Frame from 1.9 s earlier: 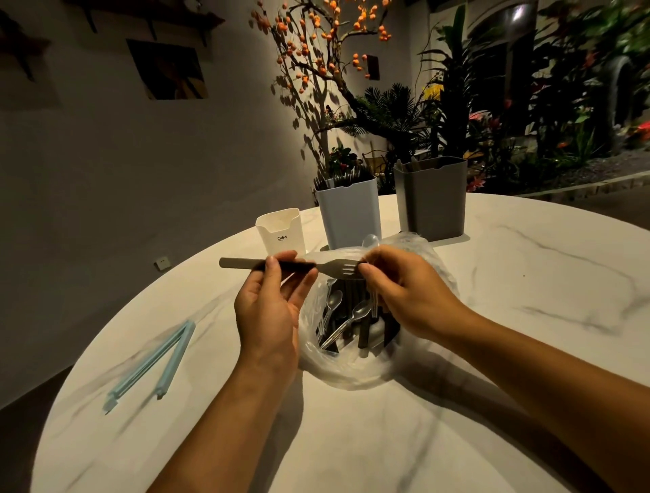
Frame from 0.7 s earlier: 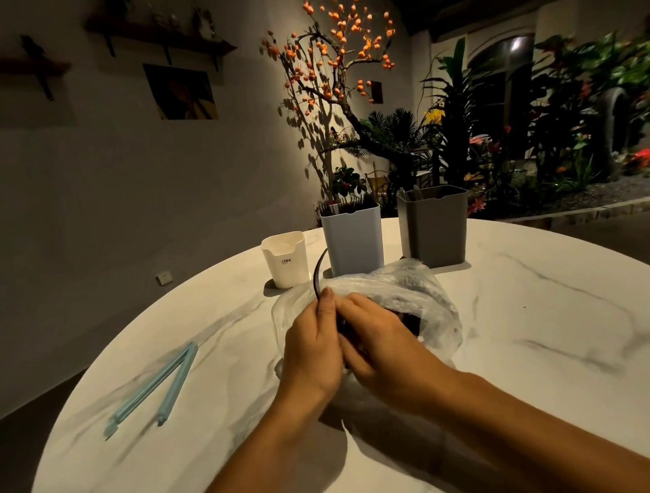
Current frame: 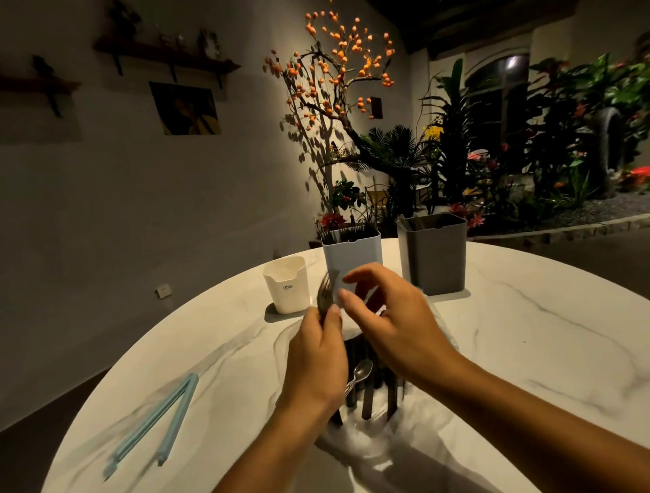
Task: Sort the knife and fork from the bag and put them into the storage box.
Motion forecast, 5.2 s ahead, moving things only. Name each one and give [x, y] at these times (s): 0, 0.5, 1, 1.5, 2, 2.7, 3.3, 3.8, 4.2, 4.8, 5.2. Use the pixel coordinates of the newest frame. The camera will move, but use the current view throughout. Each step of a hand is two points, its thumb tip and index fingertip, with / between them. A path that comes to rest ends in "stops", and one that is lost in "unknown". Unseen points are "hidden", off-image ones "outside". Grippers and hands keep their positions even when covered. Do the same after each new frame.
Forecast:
dark plastic forks: [325, 310] [335, 258] [336, 260] [356, 192] hidden hidden hidden hidden hidden hidden hidden
clear plastic spoon: [330, 296] [330, 264] [329, 237] [296, 239] [298, 247] hidden hidden hidden hidden hidden hidden
left hand: [330, 300]/[345, 311] [341, 251]/[361, 253] [331, 238]/[347, 254] [290, 243]/[309, 249] [297, 255]/[302, 248] [256, 280]/[262, 262] [268, 271]/[277, 255] [329, 322]/[341, 329] [320, 353]/[340, 340] [310, 352]/[331, 350] [309, 349]/[326, 354]
right hand: [336, 292]/[340, 280] [340, 242]/[339, 230] [345, 223]/[346, 204] [367, 165]/[367, 145] [324, 227]/[321, 215] [289, 262]/[280, 259] [300, 257]/[290, 258] [354, 356]/[358, 360] [365, 394]/[341, 364] [351, 409]/[328, 386] [364, 404]/[346, 379]

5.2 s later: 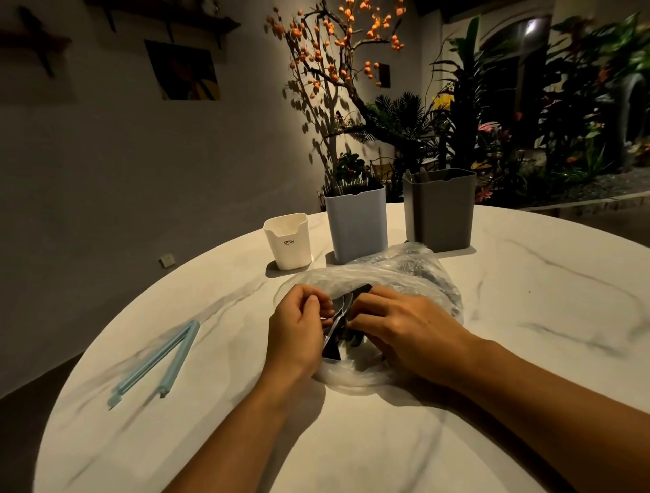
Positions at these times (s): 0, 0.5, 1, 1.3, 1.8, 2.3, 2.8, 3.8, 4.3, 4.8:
dark plastic forks: hidden hidden hidden [339, 302] [335, 283] [315, 256] [318, 267] [362, 293] [352, 304] [355, 314]
dark plastic knife: hidden hidden hidden hidden hidden [323, 272] [320, 276] [347, 284] [360, 288] [364, 295]
left hand: [309, 294]/[327, 299] [337, 306]/[345, 295] [356, 306]/[354, 287] [354, 304]/[351, 283] [352, 286]/[344, 272] [294, 239]/[295, 241] [297, 255]/[311, 266] [374, 302]/[360, 283] [366, 295]/[373, 317] [362, 291]/[380, 295]
right hand: [364, 347]/[346, 323] [372, 333]/[355, 297] [356, 340]/[336, 300] [355, 309]/[350, 283] [367, 278]/[357, 274] [388, 264]/[365, 269] [371, 265]/[357, 272] [384, 264]/[370, 264] [385, 274]/[378, 250] [386, 275]/[377, 258]

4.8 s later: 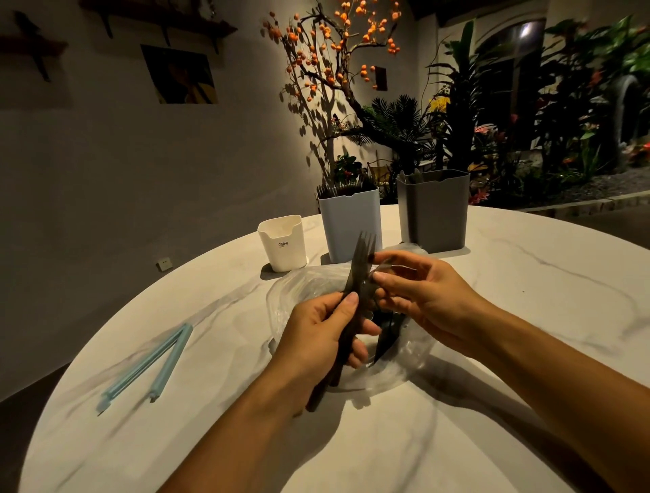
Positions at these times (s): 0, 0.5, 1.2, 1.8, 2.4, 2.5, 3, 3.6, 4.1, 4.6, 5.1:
dark plastic forks: [346, 315] [348, 317] [351, 296] [358, 291] [372, 222] [377, 209] [368, 188] [363, 199] [371, 134] hidden hidden
dark plastic knife: [355, 296] [359, 302] [364, 291] [370, 291] [379, 214] [385, 203] [423, 129] hidden hidden hidden hidden
left hand: [354, 292]/[372, 297] [342, 287]/[364, 308] [352, 292]/[370, 304] [360, 287]/[377, 309] [369, 215]/[390, 238] [375, 203]/[394, 225] [365, 190]/[383, 186] [361, 193]/[377, 192] [328, 206]/[336, 195] [321, 208]/[328, 195] [315, 224]/[322, 214]
right hand: [377, 276]/[369, 259] [374, 276]/[372, 268] [381, 261]/[375, 247] [384, 252]/[384, 235] [384, 191]/[384, 155] [389, 177]/[388, 142] [439, 95]/[447, 59] [366, 151]/[364, 145] [384, 110]/[384, 88] [357, 183]/[350, 173] [340, 223]/[343, 228]

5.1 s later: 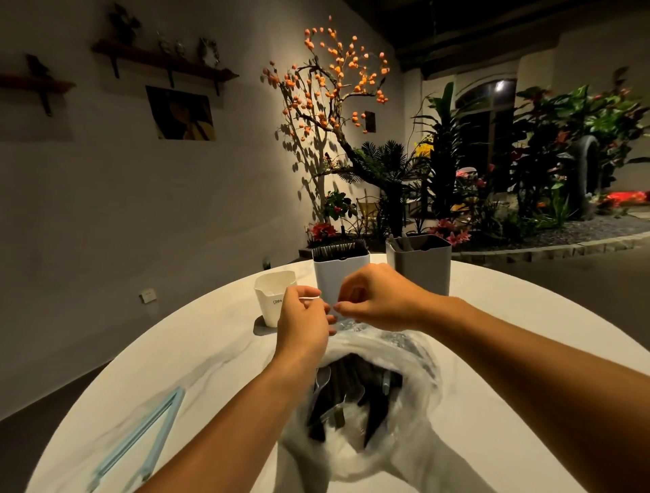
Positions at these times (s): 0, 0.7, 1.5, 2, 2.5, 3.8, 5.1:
dark plastic knives: hidden hidden hidden [342, 381] [313, 385] [313, 369] [343, 400]
left hand: [311, 303]/[318, 293] [336, 386]/[346, 367] [343, 398]/[345, 401] [360, 400]/[346, 360] [322, 369]/[336, 371] [284, 355]/[290, 362] [345, 371]/[359, 406]
right hand: [335, 305]/[338, 308] [372, 401]/[347, 368] [355, 410]/[341, 390] [343, 400]/[339, 362] [326, 404]/[327, 364] [378, 360]/[370, 353] [361, 356]/[354, 348]

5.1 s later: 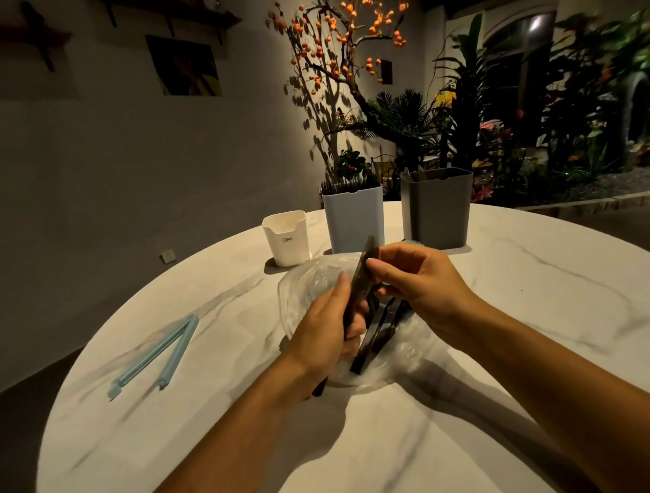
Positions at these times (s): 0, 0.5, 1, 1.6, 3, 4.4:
dark plastic knives: [351, 305] [362, 254] [374, 204] [422, 142] hidden hidden
clear plastic spoon: hidden [354, 222] [369, 165] [368, 142] hidden hidden
left hand: [353, 275]/[368, 311] [355, 227]/[377, 243] [372, 172]/[400, 185] [369, 149]/[388, 151] [263, 231]/[262, 208] [350, 299]/[341, 264]
right hand: [370, 263]/[363, 257] [372, 211]/[372, 178] [391, 152]/[382, 124] [451, 96]/[454, 76] [288, 206]/[283, 204] [364, 306]/[338, 284]

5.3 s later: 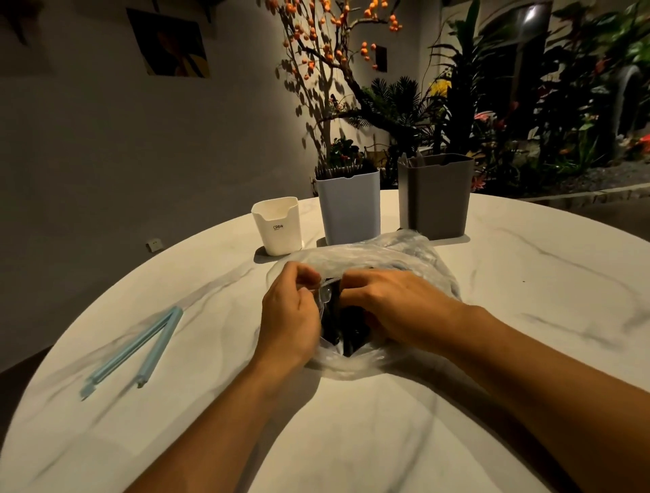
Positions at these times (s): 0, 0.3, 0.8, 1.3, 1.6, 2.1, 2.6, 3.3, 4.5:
dark plastic fork: hidden hidden hidden [314, 329] [302, 334] [319, 322] [329, 307] [340, 281] [375, 180]
dark plastic knife: hidden hidden hidden hidden hidden [325, 318] [336, 307] [350, 275] [421, 126]
left hand: [301, 280]/[316, 272] [307, 284]/[319, 280] [336, 283]/[326, 269] [328, 259]/[349, 262] [323, 294]/[336, 303] [341, 290]/[359, 298] [341, 270]/[368, 288] [347, 245]/[368, 255] [373, 155]/[391, 168]
right hand: [351, 327]/[327, 298] [362, 323]/[339, 301] [356, 282]/[349, 259] [309, 323]/[296, 297] [306, 337]/[288, 309] [380, 251]/[377, 243] [369, 243]/[357, 234] [357, 234]/[354, 208] [446, 96]/[454, 59]

